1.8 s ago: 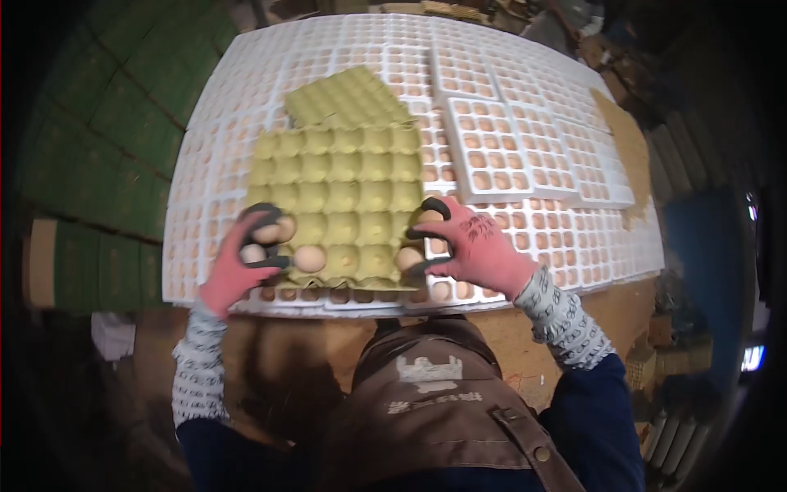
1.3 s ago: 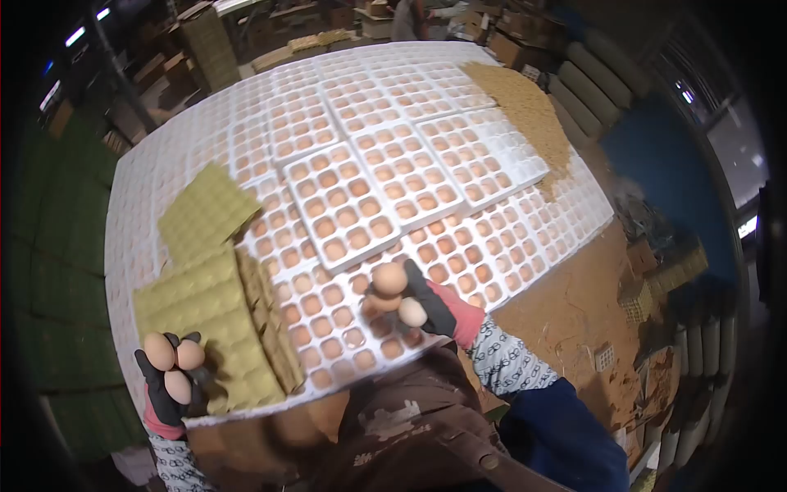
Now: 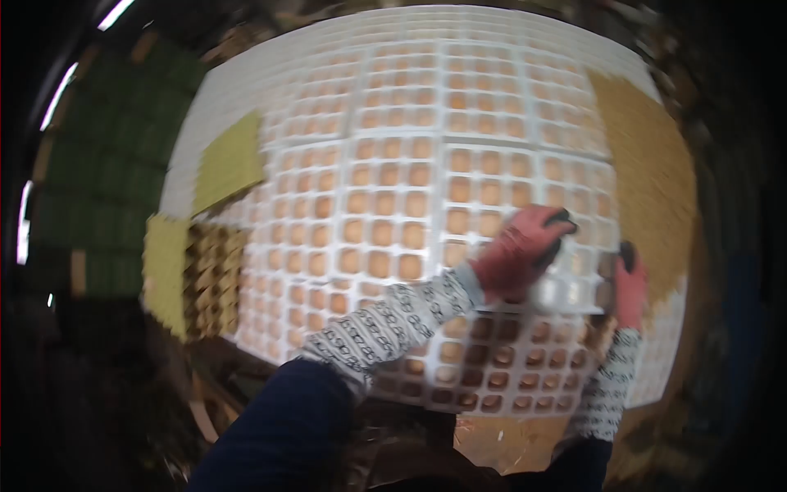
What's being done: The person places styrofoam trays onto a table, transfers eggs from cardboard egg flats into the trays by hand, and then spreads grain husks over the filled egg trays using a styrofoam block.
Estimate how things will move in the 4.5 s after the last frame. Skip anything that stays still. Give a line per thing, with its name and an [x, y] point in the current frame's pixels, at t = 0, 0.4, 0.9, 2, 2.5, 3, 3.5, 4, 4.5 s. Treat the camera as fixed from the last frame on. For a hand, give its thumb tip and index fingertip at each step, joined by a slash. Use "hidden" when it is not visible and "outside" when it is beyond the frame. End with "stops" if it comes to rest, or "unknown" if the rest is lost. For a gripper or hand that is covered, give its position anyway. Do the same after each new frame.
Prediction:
yellow-green cardboard egg flat: [165, 273] [179, 269] [188, 254] [212, 163] stops
single brown egg: [145, 299] [145, 299] [125, 257] hidden hidden hidden hidden hidden hidden
handful of eggs: hidden hidden hidden [152, 266] [143, 272] [164, 298] [268, 329] [558, 289] [343, 383]
handful of eggs: hidden hidden hidden hidden [171, 287] [180, 305] [553, 305] [594, 298] hidden
left hand: [548, 253]/[564, 230] [138, 306]/[131, 295] [129, 273]/[130, 265] [150, 230]/[153, 213] [154, 279]/[156, 267] [167, 305]/[168, 287] [256, 297]/[299, 320] [554, 294]/[560, 264] [328, 367]/[343, 348]
right hand: [619, 257]/[631, 244] [188, 289]/[181, 263] [135, 266]/[133, 241] [212, 231]/[206, 203] [166, 278]/[169, 267] [188, 311]/[186, 299] [553, 322]/[553, 306] [600, 298]/[611, 274] [598, 348]/[602, 330]

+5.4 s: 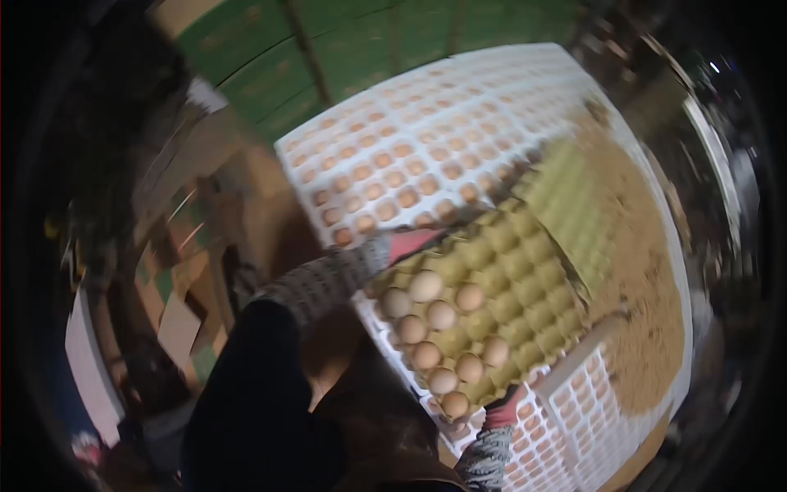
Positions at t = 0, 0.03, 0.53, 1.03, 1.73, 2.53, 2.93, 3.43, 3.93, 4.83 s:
yellow-green cardboard egg flat: [571, 209] [571, 209] [571, 209] [571, 209] [573, 189] [576, 164] [612, 136] [694, 291] [694, 432] outside
yellow-green cardboard egg flat: hidden hidden hidden hidden hidden [551, 197] [576, 149] [717, 342] [684, 449] outside
stack of cardboard egg flats with eggs: [482, 307] [481, 306] [421, 325] [300, 425] [307, 409] [300, 433] hidden hidden hidden hidden
left hand: [444, 231]/[448, 225] [447, 233]/[451, 226] [328, 308]/[336, 293] [282, 451]/[281, 439] [323, 429]/[323, 422] [306, 407]/[309, 400] [321, 389]/[322, 373] [608, 314]/[625, 273] [649, 487]/[693, 443] outside
right hand: [468, 382]/[475, 365] [468, 379]/[475, 363] [474, 358]/[486, 337] [358, 388]/[349, 366] [298, 383]/[302, 383] [550, 255]/[585, 227] [620, 187]/[639, 174] [713, 364]/[717, 354] unknown

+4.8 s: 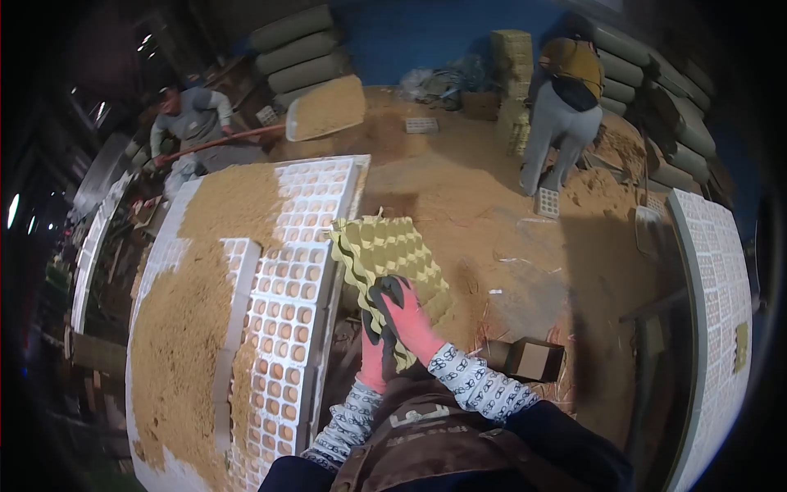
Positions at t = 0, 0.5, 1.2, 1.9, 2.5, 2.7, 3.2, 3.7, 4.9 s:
yellow-green cardboard egg flat: [396, 268] [419, 244] [475, 153] [514, 106] [531, 115] [531, 115] hidden hidden hidden
yellow-green cardboard egg flat: [363, 277] [412, 255] [468, 157] hidden hidden hidden hidden hidden hidden
white styrofoam block with holes: [421, 124] [421, 124] [421, 124] [421, 124] [421, 124] [421, 124] [416, 128] [427, 90] [459, 161]
left hand: [391, 322]/[379, 300] [409, 244]/[414, 238] [471, 158]/[463, 158] [435, 151]/[429, 155] [437, 124]/[433, 131] [446, 125]/[443, 132] [465, 127]/[465, 134] [481, 110]/[480, 115] [535, 199]/[530, 204]
right hand: [381, 298]/[391, 278] [466, 273]/[459, 277] [490, 164]/[487, 171] [515, 113]/[518, 112] [517, 137]/[515, 138] [478, 127]/[478, 130] [434, 137]/[434, 134] [441, 89]/[442, 91] [474, 146]/[466, 148]

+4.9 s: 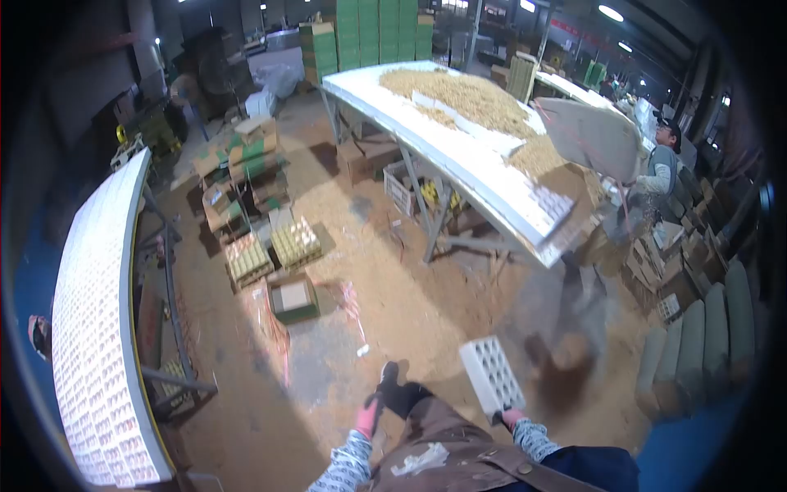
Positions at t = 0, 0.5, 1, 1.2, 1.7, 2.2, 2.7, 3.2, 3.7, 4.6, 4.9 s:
white styrofoam block with holes: [492, 375] [431, 247] [477, 132] [500, 130] [511, 127] stops
small jar with gold lid: hidden hidden hidden hidden hidden [432, 116] [433, 95] [444, 117] [426, 69] [457, 85] [494, 157]
left hand: [373, 399]/[375, 395] [305, 308]/[307, 314] [366, 158]/[366, 162] [410, 122]/[410, 119] [437, 119]/[441, 114] [427, 114]/[431, 114] [427, 95]/[433, 94] [418, 96]/[423, 94] [417, 72]/[425, 70] [449, 88]/[452, 94] [479, 124]/[483, 125]
right hand: [494, 412]/[501, 408] [443, 251]/[443, 257] [466, 137]/[478, 134] [480, 130]/[491, 128] [485, 128]/[495, 128] [443, 110]/[453, 109] [428, 95]/[437, 95] [442, 118]/[450, 115] [421, 66]/[434, 70] [452, 85]/[463, 85] [490, 154]/[497, 159]

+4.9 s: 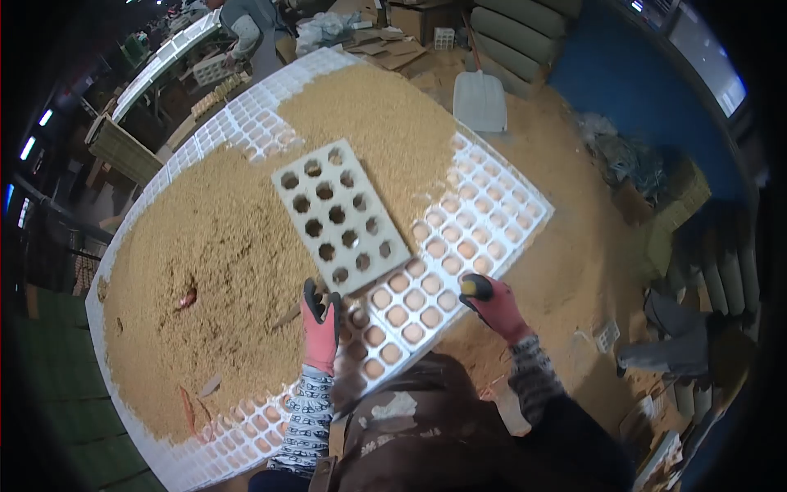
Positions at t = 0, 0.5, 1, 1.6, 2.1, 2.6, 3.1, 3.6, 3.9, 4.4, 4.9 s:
white styrofoam block with holes: [341, 215] [346, 227] [347, 232] [267, 232] [270, 160] [145, 331] [216, 264] [174, 406] [131, 399] [136, 440] [149, 451]
small jar with gold lid: [470, 288] [452, 331] [528, 223] hidden hidden hidden hidden hidden hidden hidden hidden
red plastic strap: [188, 410] [188, 410] [188, 410] [188, 410] [192, 404] outside hidden hidden hidden hidden hidden
left hand: [333, 300]/[317, 284] [330, 286]/[298, 276] [329, 293]/[303, 280] [307, 326]/[265, 303] [190, 426]/[180, 419] outside outside [213, 465]/[201, 453] [176, 457]/[165, 447] [170, 487]/[164, 488] [179, 482]/[172, 484]
right hand: [464, 296]/[466, 280] [495, 286]/[481, 286] [532, 232]/[530, 219] [298, 283]/[291, 225] [239, 226]/[248, 212] [137, 354]/[146, 359] [212, 323]/[197, 287] [195, 443]/[165, 423] [146, 425]/[127, 413] [145, 460]/[133, 447] [157, 468]/[146, 458]

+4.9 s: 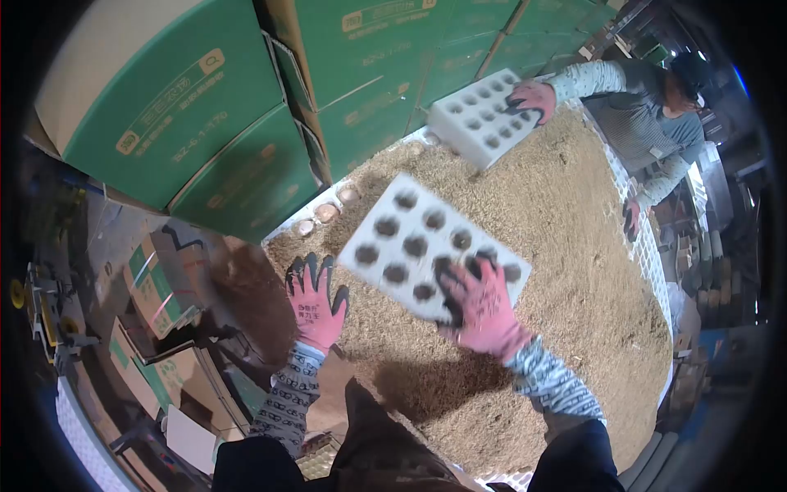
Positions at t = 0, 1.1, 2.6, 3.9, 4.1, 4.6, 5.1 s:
white styrofoam block with holes: [433, 252] [443, 215] [430, 355] [544, 261] [562, 236] [553, 266] [565, 306]
left hand: [345, 297]/[324, 265] [298, 348]/[272, 326] [294, 391]/[285, 376] [540, 307]/[541, 282] [542, 286]/[561, 252] [522, 262]/[545, 240] [535, 316]/[553, 301]
right hand: [438, 325]/[443, 271] [399, 245]/[431, 214] [386, 374]/[426, 348] [552, 459]/[564, 450] [573, 443]/[584, 434] [562, 438]/[569, 431] [555, 447]/[563, 440]

